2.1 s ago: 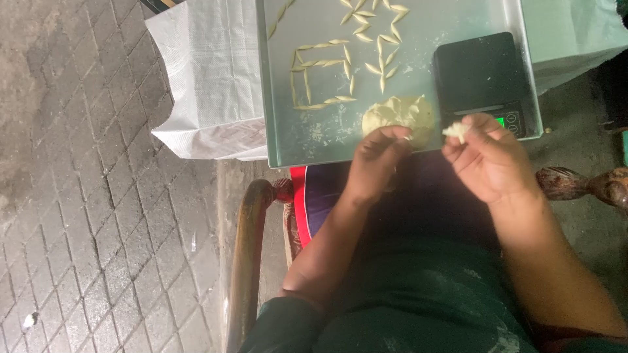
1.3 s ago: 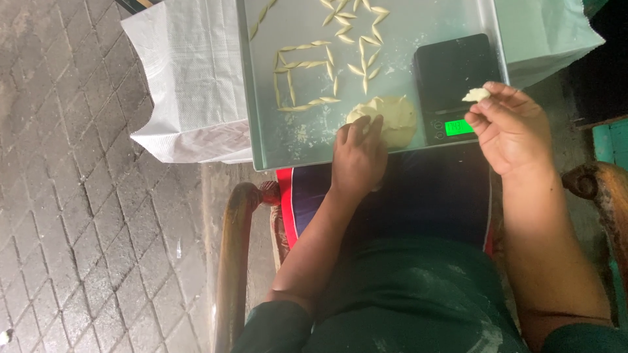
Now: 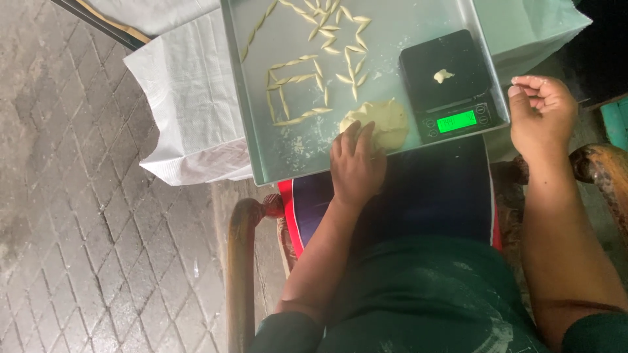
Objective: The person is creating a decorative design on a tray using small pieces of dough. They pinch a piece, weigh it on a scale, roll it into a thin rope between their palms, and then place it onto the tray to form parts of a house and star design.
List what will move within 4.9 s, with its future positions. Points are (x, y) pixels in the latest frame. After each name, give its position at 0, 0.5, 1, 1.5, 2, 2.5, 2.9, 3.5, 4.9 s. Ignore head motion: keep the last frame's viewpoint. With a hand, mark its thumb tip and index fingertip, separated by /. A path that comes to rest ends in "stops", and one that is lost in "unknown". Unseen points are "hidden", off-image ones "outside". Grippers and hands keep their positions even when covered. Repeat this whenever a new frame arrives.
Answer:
small pale dough piece: (443, 76) (443, 76) (443, 76) (443, 76) (400, 127) (417, 104) (432, 86) (435, 69) (432, 78)
left hand: (373, 146)/(371, 126) (375, 145)/(371, 126) (377, 147)/(372, 125) (374, 148)/(369, 126) (399, 148)/(388, 142) (396, 155)/(390, 158) (360, 149)/(371, 136) (362, 152)/(372, 148) (357, 150)/(360, 148)
right hand: (515, 88)/(513, 81) (513, 90)/(511, 83) (512, 91)/(510, 84) (459, 85)/(461, 72) (406, 124)/(401, 112) (399, 152)/(398, 143) (436, 94)/(439, 80) (442, 62)/(439, 60) (517, 78)/(515, 73)

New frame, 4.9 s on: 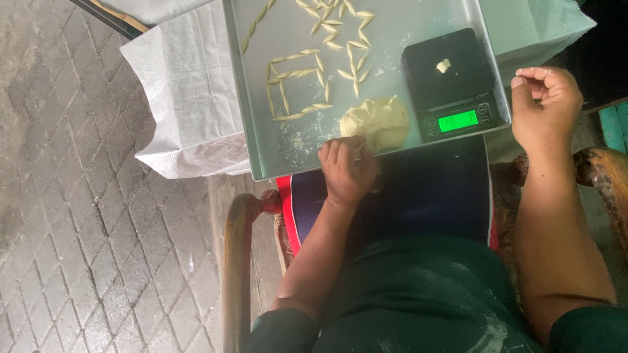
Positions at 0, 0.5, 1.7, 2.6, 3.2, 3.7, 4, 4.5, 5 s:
small pale dough piece: (444, 66) (444, 66) (444, 66) (444, 66) (444, 66) (444, 66) (444, 66) (410, 94) (408, 116)
left hand: (357, 147)/(360, 144) (360, 145)/(363, 147) (393, 149)/(381, 152) (351, 145)/(360, 124) (353, 143)/(360, 148) (355, 155)/(365, 144) (358, 151)/(362, 150) (372, 152)/(368, 137) (393, 156)/(394, 154)
right hand: (520, 78)/(519, 73) (458, 70)/(459, 56) (384, 153)/(393, 147) (491, 58)/(488, 51) (500, 76)/(499, 68) (489, 70)/(485, 61) (479, 61)/(475, 53) (423, 91)/(419, 94) (390, 164)/(382, 150)

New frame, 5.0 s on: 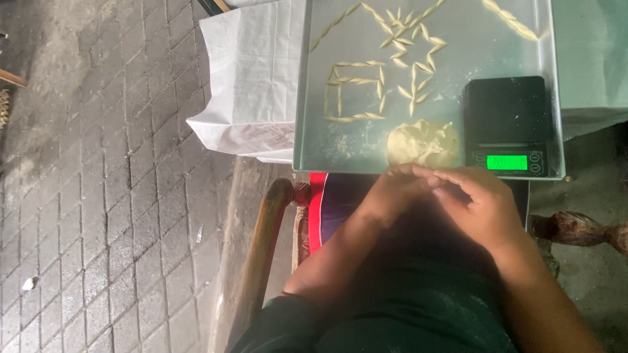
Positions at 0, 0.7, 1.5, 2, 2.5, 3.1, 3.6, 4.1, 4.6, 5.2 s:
small pale dough piece: (465, 146) (453, 176) (457, 180) (444, 189) (458, 181) hidden hidden (454, 188) (453, 192) (456, 188)
left hand: (438, 179)/(438, 178) (426, 180)/(429, 174) (427, 178)/(435, 171) (435, 190)/(428, 191) (428, 181)/(428, 176) (437, 186)/(432, 187) (430, 185)/(427, 185) (428, 183)/(425, 181) (433, 186)/(441, 190) (438, 202)/(434, 195)
right hand: (435, 185)/(432, 170) (451, 177)/(455, 168) (462, 189)/(452, 174) (445, 195)/(446, 187) (456, 187)/(457, 180) (452, 197)/(442, 192) (441, 193)/(436, 184) (461, 186)/(452, 183) (437, 196)/(441, 187) (441, 207)/(441, 197)

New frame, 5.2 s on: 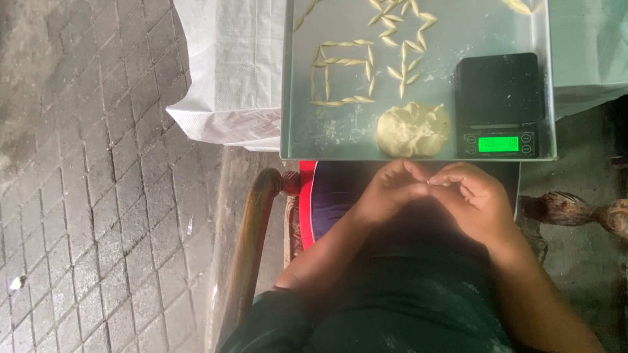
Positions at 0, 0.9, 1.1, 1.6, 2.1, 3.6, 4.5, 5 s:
small pale dough piece: (446, 171) (451, 165) (457, 161) (448, 164) (437, 170) (459, 161) (442, 169) (434, 173)
left hand: (428, 187)/(424, 180) (402, 162)/(414, 180) (409, 163)/(424, 157) (415, 164)/(422, 152) (428, 169)/(426, 160) (401, 160)/(410, 162) (416, 167)/(429, 154) (434, 167)/(430, 168)
right hand: (431, 191)/(431, 182) (457, 167)/(447, 172) (457, 165)/(448, 155) (446, 170)/(445, 156) (436, 176)/(438, 164) (455, 168)/(459, 157) (444, 174)/(438, 161) (433, 173)/(437, 168)

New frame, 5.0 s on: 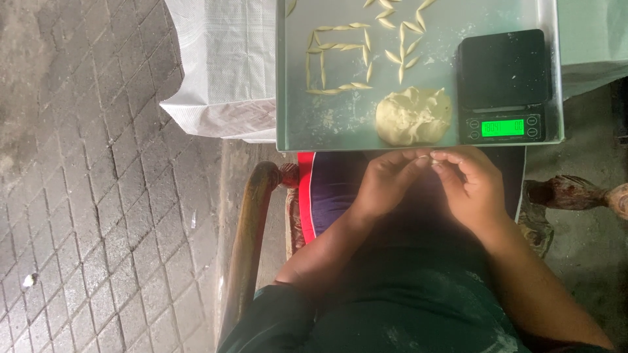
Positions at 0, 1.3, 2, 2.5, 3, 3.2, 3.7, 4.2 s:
small pale dough piece: (435, 161) (461, 147) (458, 148) (457, 149) (454, 160) hidden hidden hidden
left hand: (434, 155)/(430, 156) (406, 154)/(421, 153) (406, 153)/(419, 165) (405, 149)/(419, 150) (406, 153)/(421, 154) (407, 151)/(417, 150) (401, 152)/(417, 142) (400, 148)/(415, 153)
right hand: (434, 161)/(437, 156) (457, 153)/(450, 139) (462, 154)/(452, 154) (454, 155)/(445, 145) (454, 154)/(440, 159) (447, 160)/(438, 151) (450, 159)/(439, 153) (446, 162)/(434, 165)

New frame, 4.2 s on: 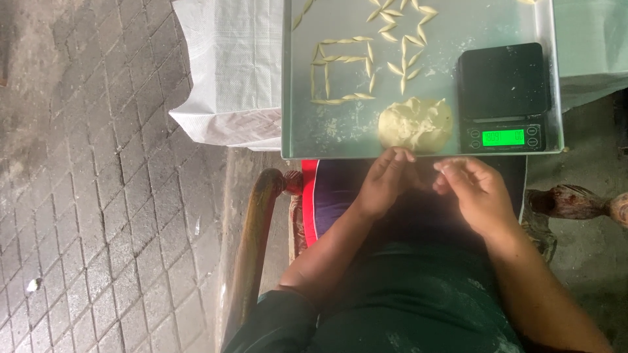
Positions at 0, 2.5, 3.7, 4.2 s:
left hand: (402, 155)/(417, 160) (411, 157)/(439, 103) (334, 150)/(373, 138) (330, 146)/(375, 139)
right hand: (447, 169)/(435, 172) (406, 159)/(407, 139) (421, 111)/(402, 72) (349, 150)/(373, 95)

